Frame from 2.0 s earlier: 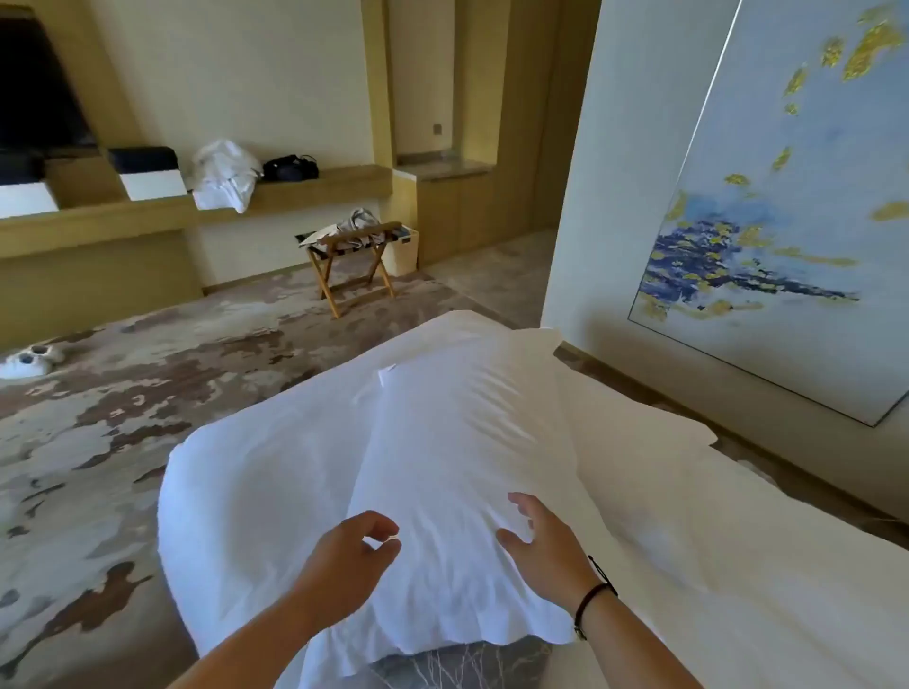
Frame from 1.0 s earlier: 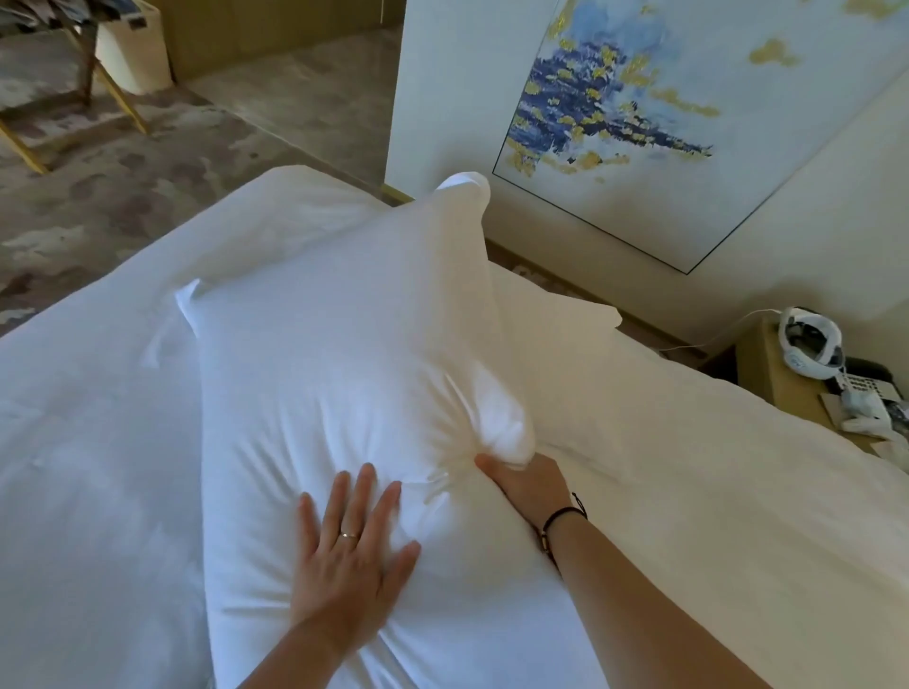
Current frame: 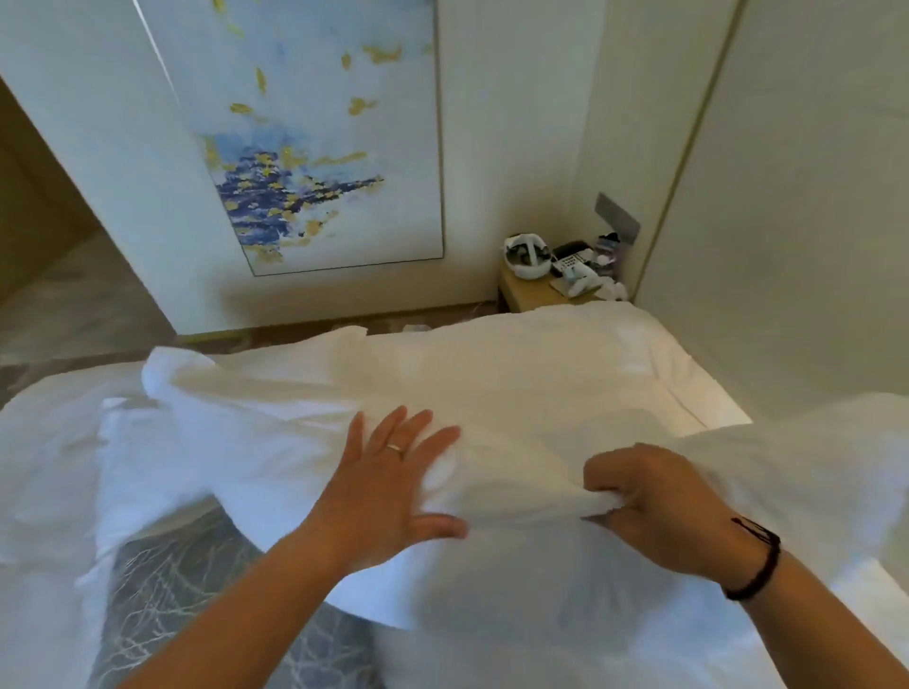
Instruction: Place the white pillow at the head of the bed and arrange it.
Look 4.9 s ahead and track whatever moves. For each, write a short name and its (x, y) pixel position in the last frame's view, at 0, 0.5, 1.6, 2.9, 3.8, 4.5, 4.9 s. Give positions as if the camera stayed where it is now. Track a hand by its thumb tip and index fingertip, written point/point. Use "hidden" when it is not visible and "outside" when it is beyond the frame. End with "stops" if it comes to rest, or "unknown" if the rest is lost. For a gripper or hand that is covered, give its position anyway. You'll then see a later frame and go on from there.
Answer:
large white pillow: (511, 511) (635, 556) (605, 588) (879, 425) outside (653, 412) (653, 412)
left hand: (469, 526)/(456, 425) (569, 546)/(549, 506) (527, 550)/(523, 543) (883, 429)/(846, 387) outside (625, 515)/(611, 493) (472, 619)/(462, 595)
right hand: (580, 510)/(619, 507) (703, 596)/(685, 552) (689, 600)/(708, 595) outside outside (786, 514)/(764, 477) (584, 529)/(556, 499)

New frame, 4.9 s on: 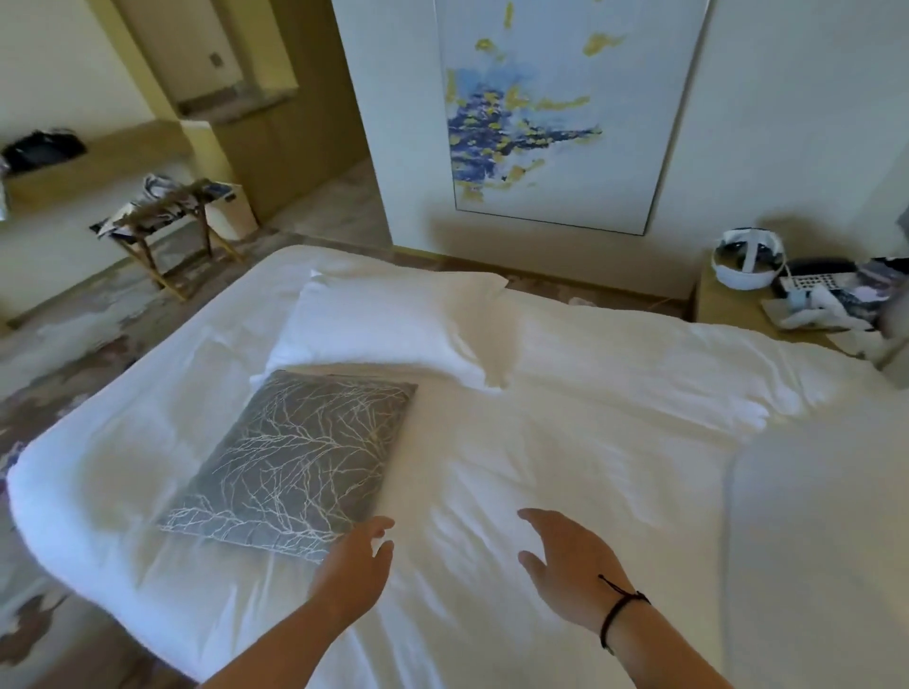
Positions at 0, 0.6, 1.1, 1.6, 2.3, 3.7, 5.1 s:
smaller white pillow: (391, 324) (391, 324) (391, 324) (360, 339) (382, 346) (590, 629) (643, 603)
left hand: (387, 545)/(396, 524) (361, 450)/(353, 427) (385, 439)/(364, 417) (385, 440)/(366, 418) (380, 456)/(359, 424) (676, 633)/(655, 549) (684, 542)/(682, 546)
right hand: (523, 544)/(520, 502) (447, 469)/(449, 441) (455, 386)/(460, 350) (467, 368)/(462, 364) (447, 437)/(445, 433) outside outside

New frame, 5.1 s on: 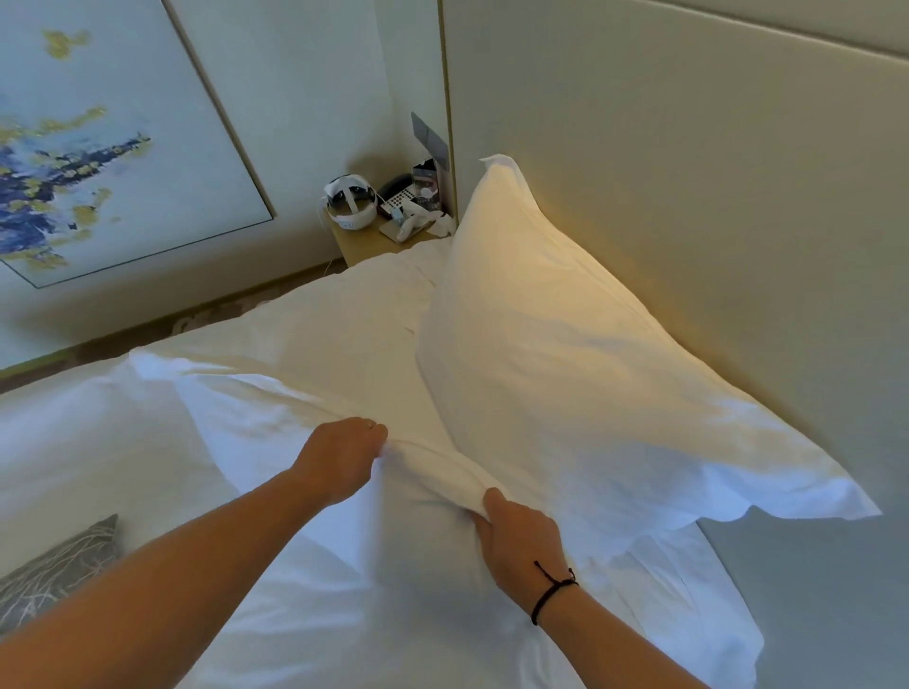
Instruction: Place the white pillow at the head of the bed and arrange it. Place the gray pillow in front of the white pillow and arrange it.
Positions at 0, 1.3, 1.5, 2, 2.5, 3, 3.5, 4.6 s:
smaller white pillow: (391, 504) (461, 433) stops
gray branch-patterned pillow: (57, 575) (57, 575) (57, 575) (57, 575) outside outside outside (360, 458)
left hand: (366, 446)/(369, 449) outside/(219, 662) outside outside outside outside (156, 672)/(48, 615) (402, 488)/(367, 430)
right hand: (474, 506)/(491, 516) (337, 596)/(329, 558) (251, 675)/(243, 648) outside outside outside/(129, 687) (86, 580)/(114, 601) (423, 499)/(431, 507)

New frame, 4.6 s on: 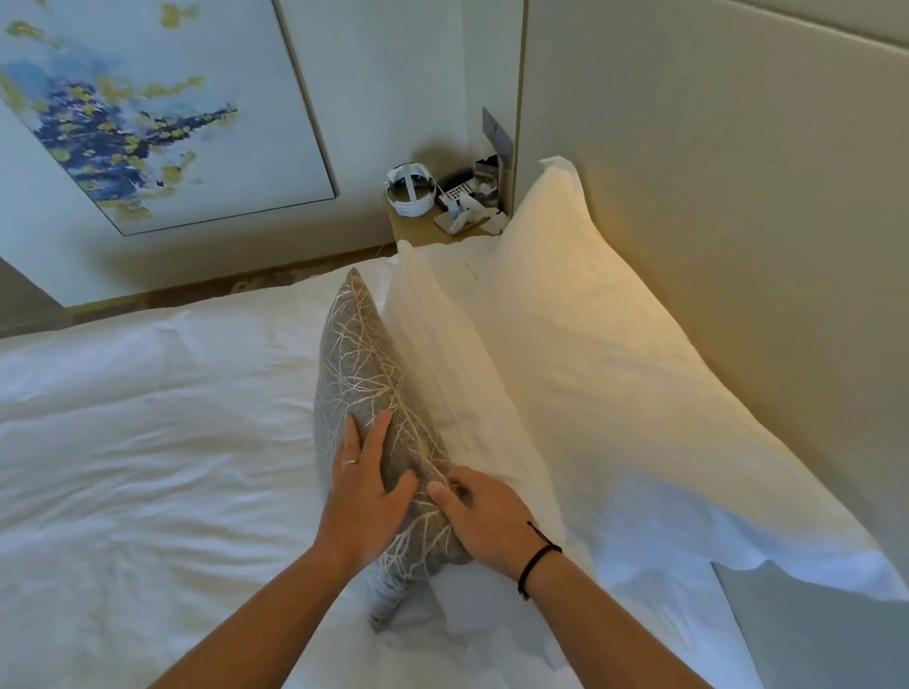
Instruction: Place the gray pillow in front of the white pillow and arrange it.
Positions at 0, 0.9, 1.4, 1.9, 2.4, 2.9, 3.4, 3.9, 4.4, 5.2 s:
large white pillow: (625, 398) (625, 398) (625, 398) (625, 398) (635, 374) (627, 363) (646, 344) (652, 354) (683, 365) (672, 382)
smaller white pillow: (462, 412) (492, 456) (489, 442) (488, 401) stops
gray branch-patterned pillow: (376, 433) (358, 434) (361, 436) (421, 321) stops
left hand: (411, 469)/(386, 407) (477, 519)/(468, 504) (475, 533)/(469, 508) (526, 523)/(519, 476) (586, 355)/(583, 332) (600, 332)/(652, 309) (605, 272)/(607, 278) (633, 293)/(648, 295) (708, 333)/(706, 334) (707, 303)/(704, 307)
right hand: (429, 482)/(436, 493) (638, 639)/(655, 601) (630, 628)/(647, 597) (686, 625)/(685, 596) (682, 403)/(704, 375) (668, 403)/(702, 417) (695, 363)/(696, 383) (726, 377)/(731, 395) (878, 474)/(870, 438) (896, 564)/(869, 552)

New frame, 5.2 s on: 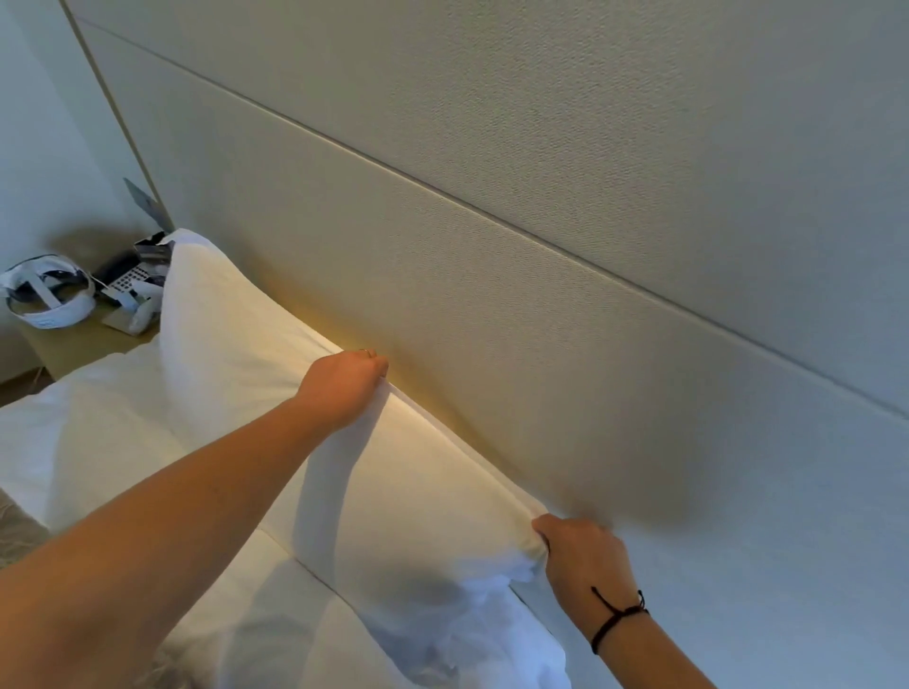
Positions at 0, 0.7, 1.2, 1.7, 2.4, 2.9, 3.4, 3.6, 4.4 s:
large white pillow: (362, 469) (309, 424) (281, 387) (265, 373) (242, 340) (237, 344) (236, 344) (234, 336) (265, 370)
left hand: (375, 372)/(376, 374) (338, 343)/(341, 342) (281, 324)/(275, 321) (254, 276)/(251, 283) (175, 233)/(186, 229) (186, 253)/(186, 252) (211, 251)/(203, 232) (241, 287)/(263, 287) (279, 308)/(275, 300)
right hand: (552, 539)/(540, 535) (353, 394)/(342, 381) (362, 371)/(345, 360) (292, 338)/(290, 344) (301, 322)/(276, 324) (304, 323)/(279, 323) (302, 319)/(279, 316) (296, 316)/(279, 318) (343, 360)/(331, 353)

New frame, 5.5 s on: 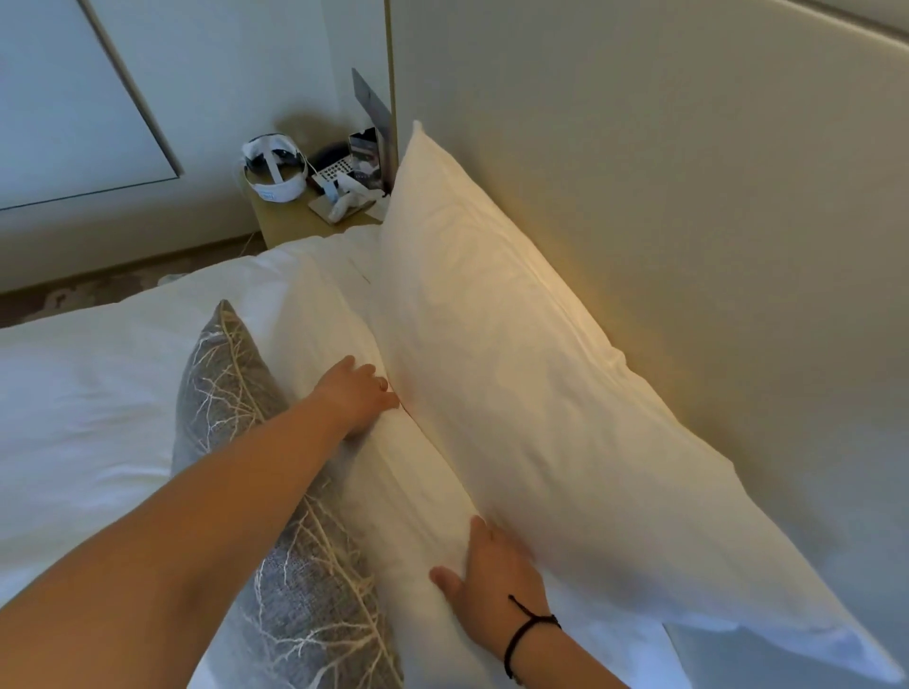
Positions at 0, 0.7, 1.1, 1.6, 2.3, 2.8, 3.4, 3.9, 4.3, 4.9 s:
smaller white pillow: (391, 476) (365, 471) (383, 450) (399, 494) (414, 496) (391, 465) (376, 418) (361, 372) (355, 369) (354, 402)
left hand: (362, 406)/(393, 397) (336, 400)/(365, 405) (371, 371)/(372, 360) (416, 448)/(411, 430) (405, 376)/(403, 378) (417, 373)/(412, 375) (360, 322)/(364, 319) (369, 256)/(365, 259) (365, 284)/(360, 259) (386, 360)/(384, 337)
right hand: (433, 560)/(471, 524) (417, 546)/(435, 534) (422, 494)/(438, 492) (473, 576)/(506, 608) (558, 611)/(577, 607) (479, 546)/(458, 515) (433, 390)/(410, 386) (438, 378)/(419, 376) (424, 406)/(414, 435) (382, 509)/(430, 437)

